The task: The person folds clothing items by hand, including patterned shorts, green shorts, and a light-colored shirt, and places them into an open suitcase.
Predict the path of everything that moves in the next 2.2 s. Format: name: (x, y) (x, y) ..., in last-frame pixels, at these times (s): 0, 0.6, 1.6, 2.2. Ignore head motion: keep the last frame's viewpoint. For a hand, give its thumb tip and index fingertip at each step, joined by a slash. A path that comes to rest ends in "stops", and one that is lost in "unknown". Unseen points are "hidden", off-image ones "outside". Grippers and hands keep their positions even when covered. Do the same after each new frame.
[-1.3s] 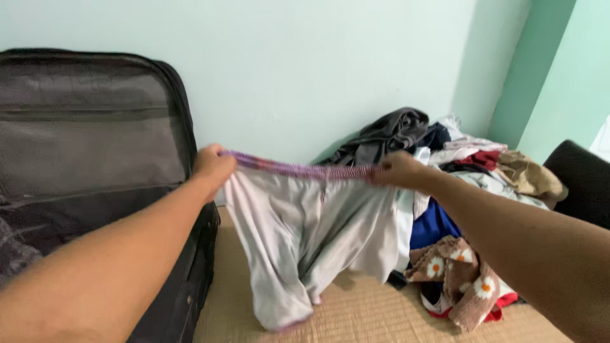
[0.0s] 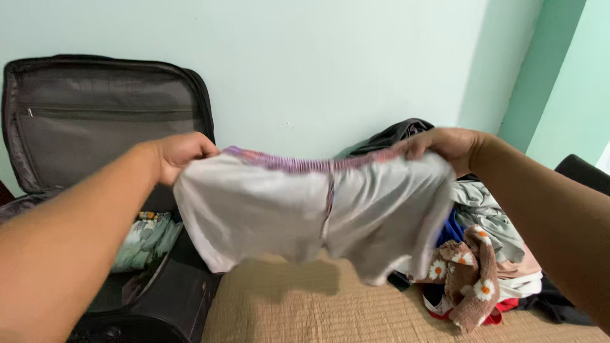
light gray shorts with purple waistband: (319, 210) (324, 280) (321, 283) (324, 308)
left hand: (216, 160)/(227, 172) (250, 213)/(250, 212) (241, 307)/(233, 308) outside
right hand: (413, 158)/(387, 164) (368, 205)/(370, 202) (387, 292)/(403, 291) (399, 324)/(414, 334)

